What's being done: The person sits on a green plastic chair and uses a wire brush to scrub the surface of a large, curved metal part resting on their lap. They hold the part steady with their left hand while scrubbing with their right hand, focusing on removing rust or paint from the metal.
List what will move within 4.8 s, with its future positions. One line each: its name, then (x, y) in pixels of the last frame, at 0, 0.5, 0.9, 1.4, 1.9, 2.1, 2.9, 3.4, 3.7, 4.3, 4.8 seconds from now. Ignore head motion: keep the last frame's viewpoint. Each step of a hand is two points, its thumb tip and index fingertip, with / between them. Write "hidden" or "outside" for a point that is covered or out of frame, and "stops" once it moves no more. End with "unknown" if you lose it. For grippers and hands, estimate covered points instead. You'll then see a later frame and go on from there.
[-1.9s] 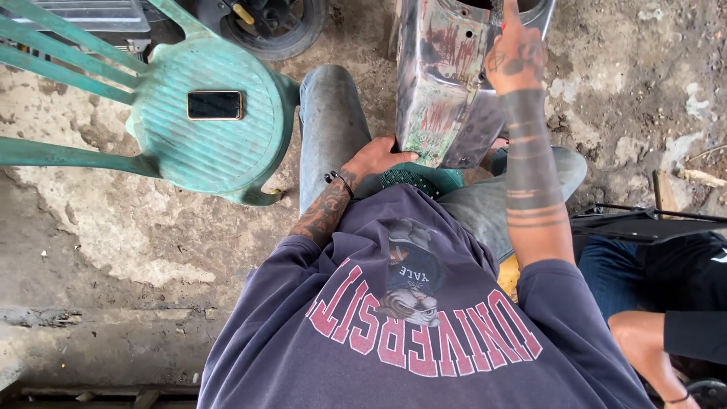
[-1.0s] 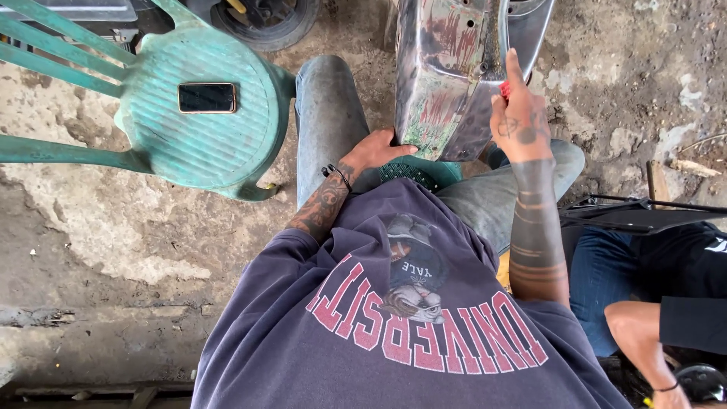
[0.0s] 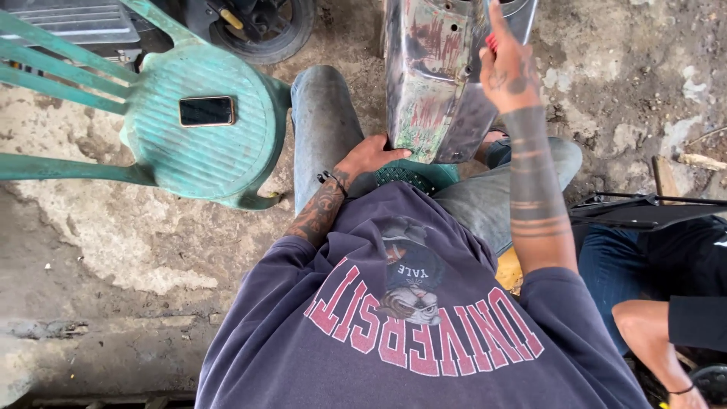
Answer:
wire brush with red handle: (492, 16) (486, 70) (488, 36) (488, 19) (488, 23) (484, 33) (485, 59) (482, 57) (487, 23) (485, 42) (483, 66)
right hand: (491, 26)/(488, 47) (487, 104)/(498, 66) (481, 69)/(500, 32) (484, 52)/(501, 7) (479, 55)/(503, 15) (477, 68)/(498, 29) (475, 91)/(498, 56) (475, 87)/(495, 53) (480, 55)/(502, 16) (477, 81)/(498, 41) (473, 106)/(494, 67)

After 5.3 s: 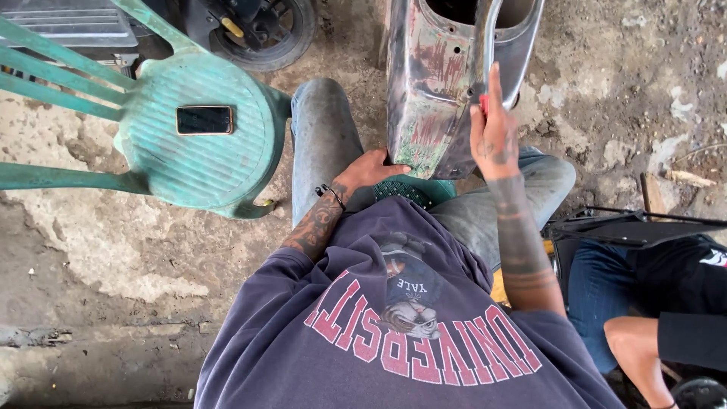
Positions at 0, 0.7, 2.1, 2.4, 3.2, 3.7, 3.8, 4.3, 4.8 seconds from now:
wire brush with red handle: (487, 64) (488, 79) (488, 83) (488, 32) (480, 74) (489, 22) (487, 48) (528, 107) (589, 162)
right hand: (477, 104)/(499, 66) (477, 117)/(499, 78) (479, 117)/(501, 83) (481, 71)/(502, 33) (476, 111)/(493, 74) (480, 64)/(503, 20) (482, 89)/(501, 49) (524, 146)/(538, 111) (587, 191)/(575, 173)

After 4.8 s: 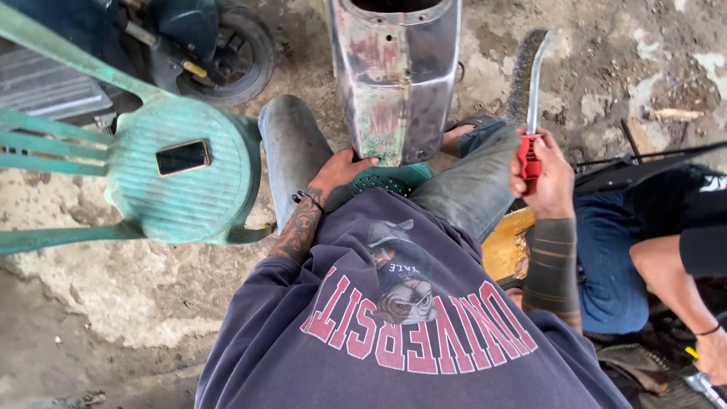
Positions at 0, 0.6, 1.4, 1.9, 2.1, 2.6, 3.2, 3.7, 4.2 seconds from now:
wire brush with red handle: (532, 111) (495, 110) (518, 149) (477, 100) (477, 56) outside (521, 53) (533, 124) (516, 145)
left hand: (381, 155)/(358, 165) (421, 188)/(440, 178) (415, 221)/(420, 207) (397, 167)/(410, 146) (378, 159)/(384, 135) (365, 168)/(366, 171) (380, 161)/(388, 147) (412, 189)/(417, 164) (390, 178)/(398, 174)
right hand: (537, 139)/(522, 124) (457, 165)/(463, 134) (551, 132)/(540, 152) (490, 85)/(493, 97) (499, 32)/(493, 31) outside (552, 31)/(546, 44) (573, 108)/(565, 112) (562, 143)/(571, 149)

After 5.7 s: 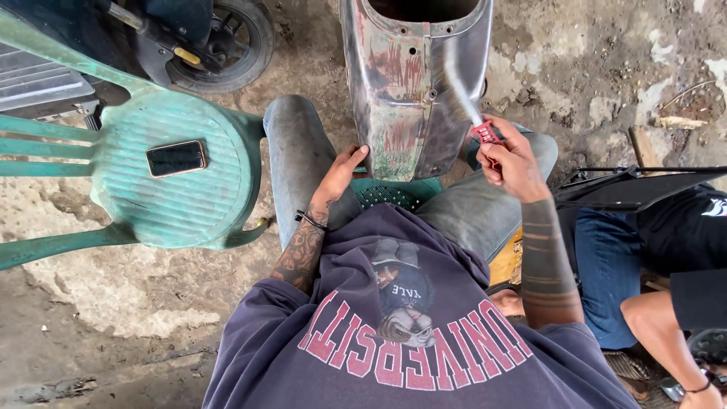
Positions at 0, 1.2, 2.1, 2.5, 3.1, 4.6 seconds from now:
wire brush with red handle: (467, 105) (456, 56) (455, 41) (440, 8) (455, 68) (484, 153)
left hand: (367, 146)/(370, 144) (365, 148)/(368, 143) (378, 157)/(359, 173) (377, 155)/(360, 176) (377, 156)/(365, 178) (378, 154)/(375, 174)
right hand: (490, 144)/(489, 110) (476, 87)/(476, 51) (470, 77)/(461, 44) (457, 64)/(452, 27) (472, 113)/(467, 79) (498, 187)/(491, 156)

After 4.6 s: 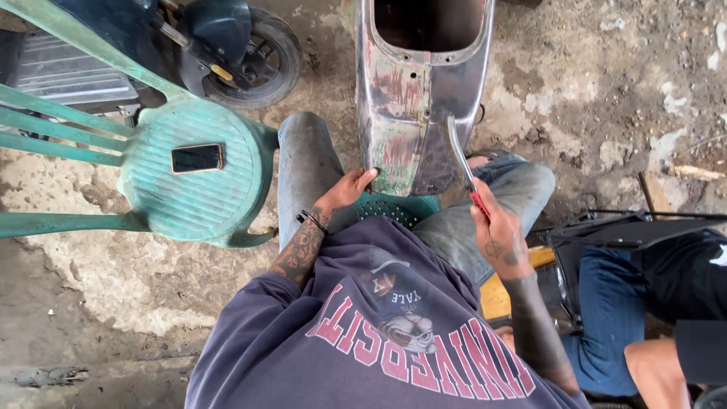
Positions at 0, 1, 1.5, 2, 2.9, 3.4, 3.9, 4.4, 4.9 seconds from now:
wire brush with red handle: (465, 168) (480, 176) (449, 168) (525, 171) (473, 169) (468, 171) (469, 182) (473, 178) (485, 170)
left hand: (374, 168)/(372, 189) (373, 168)/(366, 188) (371, 168)/(363, 187) (364, 161)/(359, 149) (373, 156)/(348, 127) (371, 149)/(361, 135) (364, 150)/(358, 158) (365, 152)/(353, 162) (366, 152)/(352, 165)
right hand: (476, 202)/(471, 172) (478, 208)/(485, 183) (435, 198)/(444, 183) (499, 186)/(506, 173) (485, 173)/(485, 191) (468, 175)/(482, 188) (468, 184)/(484, 195) (473, 181)/(489, 195) (477, 175)/(492, 194)

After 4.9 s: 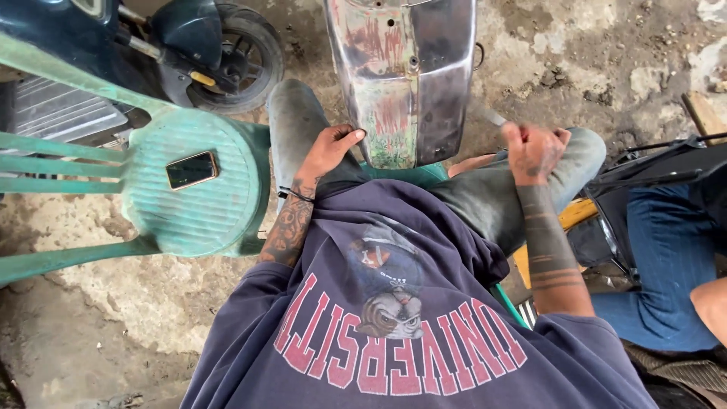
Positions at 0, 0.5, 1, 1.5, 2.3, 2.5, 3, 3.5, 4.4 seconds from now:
wire brush with red handle: (500, 123) (499, 100) (484, 107) (492, 93) (498, 107) (503, 83) (505, 88) (509, 79) (511, 99)
right hand: (492, 130)/(513, 148) (502, 117)/(507, 142) (496, 114)/(505, 140) (504, 99)/(494, 134) (505, 104)/(496, 153) (510, 83)/(500, 131) (511, 84)/(502, 121) (520, 80)/(517, 115) (513, 112)/(513, 109)

